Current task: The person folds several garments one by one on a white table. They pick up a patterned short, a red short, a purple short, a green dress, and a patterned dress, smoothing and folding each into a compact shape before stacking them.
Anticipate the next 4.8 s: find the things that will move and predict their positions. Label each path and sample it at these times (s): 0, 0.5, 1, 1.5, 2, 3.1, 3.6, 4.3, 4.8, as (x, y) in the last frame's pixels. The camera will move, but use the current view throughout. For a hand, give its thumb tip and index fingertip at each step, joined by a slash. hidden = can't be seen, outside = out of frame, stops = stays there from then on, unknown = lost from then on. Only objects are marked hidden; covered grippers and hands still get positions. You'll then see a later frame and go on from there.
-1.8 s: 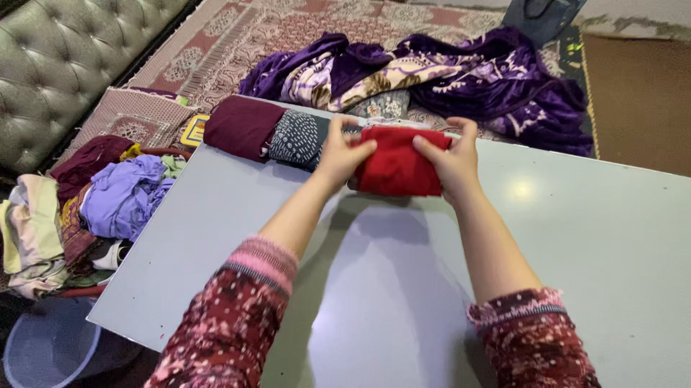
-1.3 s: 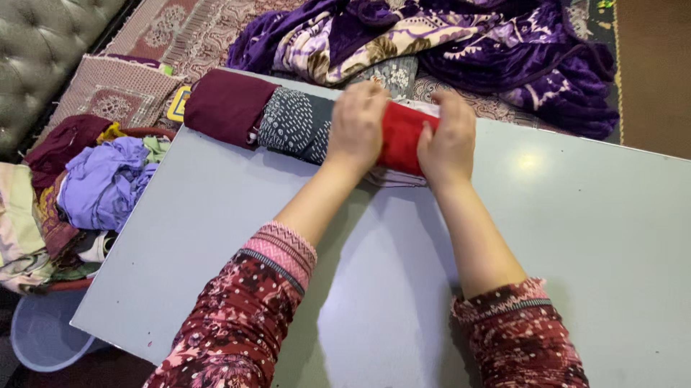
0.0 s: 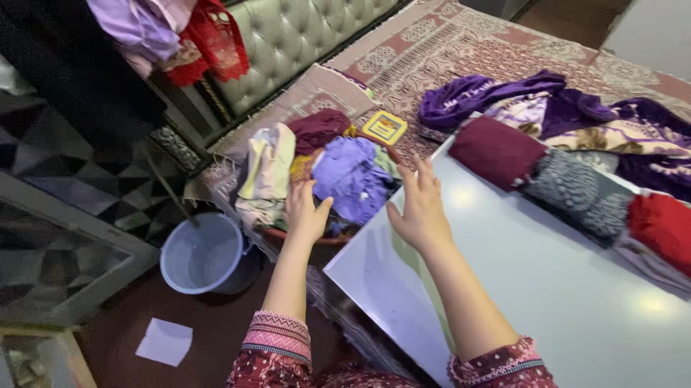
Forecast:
lavender purple garment: (353, 178) (353, 178) (348, 175) (337, 151) (350, 157) (623, 368) outside outside outside
left hand: (331, 200)/(314, 181) (334, 196)/(309, 165) (324, 180)/(313, 164) (323, 123)/(304, 111) (324, 89)/(298, 68) (591, 279)/(575, 246) (620, 360)/(637, 301) (626, 280)/(661, 267) outside
right hand: (388, 205)/(401, 167) (353, 210)/(359, 176) (360, 204)/(374, 171) (347, 200)/(375, 157) (411, 177)/(437, 148) (563, 369)/(630, 327) outside outside unknown

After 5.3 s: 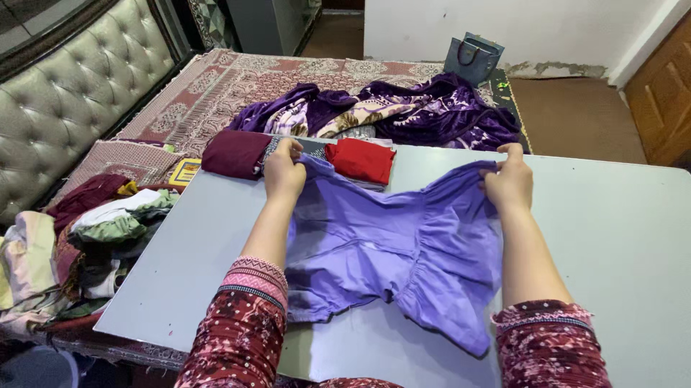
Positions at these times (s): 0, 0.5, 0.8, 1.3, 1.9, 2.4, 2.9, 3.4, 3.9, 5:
lavender purple garment: (394, 246) (387, 246) (384, 247) (381, 247) (383, 250) (379, 262) (370, 273) (371, 278) (374, 273) (379, 283)
left hand: (295, 164)/(297, 148) (311, 224)/(295, 200) (304, 288)/(270, 246) (272, 256)/(252, 235) (265, 265)/(275, 261) (277, 298)/(271, 272) (258, 316)/(255, 301) (259, 275)/(260, 261) (292, 263)/(290, 249) (326, 258)/(335, 246)
right hand: (485, 175)/(502, 152) (454, 230)/(470, 202) (440, 316)/(468, 268) (509, 260)/(535, 233) (422, 333)/(447, 294) (458, 366)/(458, 317) (462, 375)/(465, 328) (481, 310)/(493, 274) (494, 285)/(512, 277) (491, 259)/(500, 240)

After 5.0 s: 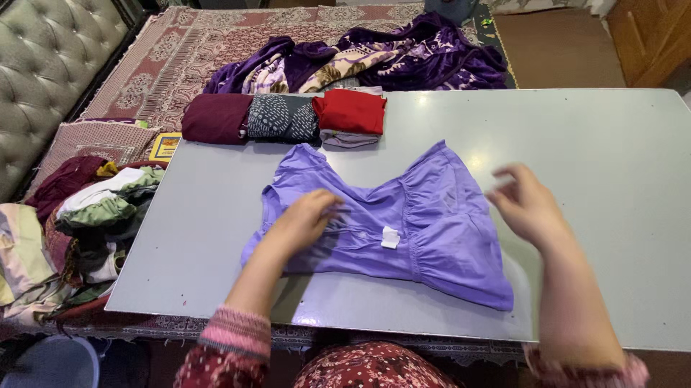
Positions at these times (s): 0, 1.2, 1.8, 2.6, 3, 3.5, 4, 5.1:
lavender purple garment: (387, 232) (389, 210) (383, 217) (378, 222) (382, 224) (383, 223) (391, 224) (418, 227)
left hand: (331, 214)/(339, 202) (282, 209)/(293, 194) (320, 256)/(330, 211) (358, 220)/(366, 194) (339, 214)/(307, 188) (282, 216)/(251, 200) (278, 239)/(247, 225) (346, 221)/(342, 193)
right hand: (494, 196)/(501, 176) (507, 205)/(496, 164) (423, 262)/(420, 206) (392, 214)/(382, 189) (431, 222)/(451, 179) (461, 206)/(475, 172) (314, 238)/(311, 204) (375, 216)/(395, 174)

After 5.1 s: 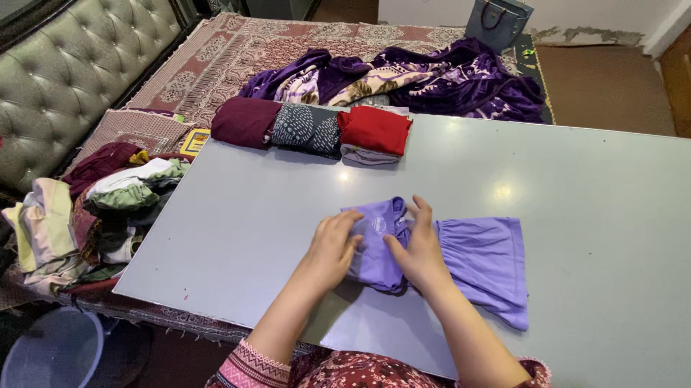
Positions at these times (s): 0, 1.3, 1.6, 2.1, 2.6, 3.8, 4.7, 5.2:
lavender purple garment: (432, 257) (464, 249) (470, 250) (417, 246) (427, 255) (414, 260) (243, 170) (223, 95)
left hand: (359, 239)/(359, 211) (451, 261)/(445, 221) (453, 283)/(450, 241) (386, 227)/(374, 209) (413, 229)/(414, 214) (426, 281)/(382, 224) (234, 190)/(226, 165) (215, 117)/(212, 98)
right hand: (389, 238)/(415, 198) (470, 249)/(504, 219) (470, 263)/(486, 221) (420, 257)/(434, 213) (443, 247)/(466, 223) (421, 258)/(434, 218) (280, 183)/(264, 151) (250, 108)/(232, 90)

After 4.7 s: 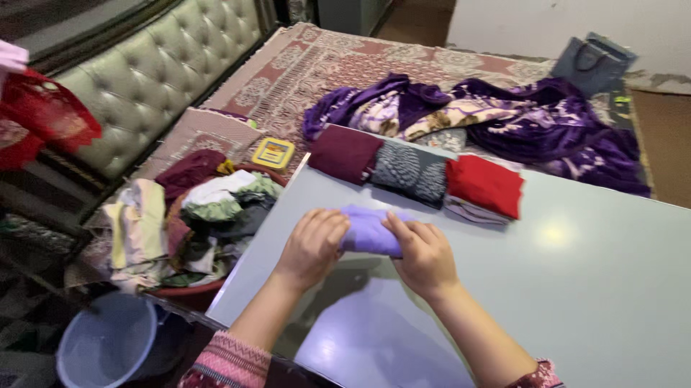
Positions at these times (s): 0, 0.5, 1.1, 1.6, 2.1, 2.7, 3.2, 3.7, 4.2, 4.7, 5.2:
lavender purple garment: (369, 232) (335, 135) (342, 130) (344, 136) (346, 141) stops
green and white dress: (225, 196) (225, 196) (225, 196) (225, 196) (225, 196) (225, 196) (220, 179) (193, 191) (184, 163) (165, 143) (105, 153)
left hand: (340, 241)/(347, 221) (311, 147)/(315, 131) (333, 147)/(319, 124) (349, 156)/(350, 131) (322, 160)/(313, 132) (216, 204)/(217, 187) (195, 185)/(180, 177) (156, 202)/(130, 193) (200, 200)/(164, 178) (145, 180)/(115, 176) (44, 153)/(14, 149)
right hand: (391, 240)/(389, 210) (356, 148)/(344, 129) (353, 162)/(356, 128) (355, 156)/(358, 131) (342, 157)/(351, 128) (251, 217)/(238, 180) (253, 215)/(255, 173) (237, 199)/(236, 153) (201, 128)/(189, 98) (171, 91)/(195, 64) (209, 115)/(205, 69)

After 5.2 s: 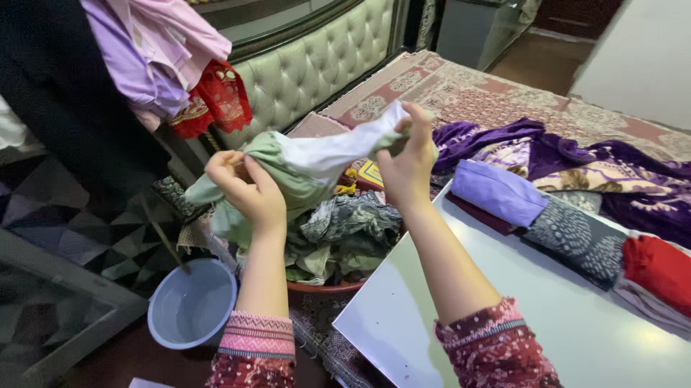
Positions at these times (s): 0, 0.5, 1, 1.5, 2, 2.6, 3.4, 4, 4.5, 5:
green and white dress: (297, 167) (593, 261) outside outside outside outside outside outside outside outside
left hand: (248, 157)/(232, 151) (502, 253)/(490, 220) (615, 352)/(564, 285) (443, 383)/(443, 325) (569, 373)/(533, 349) outside/(561, 349) (488, 352)/(447, 331) outside/(561, 358) (575, 371)/(613, 346) outside
right hand: (384, 147)/(406, 107) outside (620, 365)/outside outside outside outside outside outside outside outside

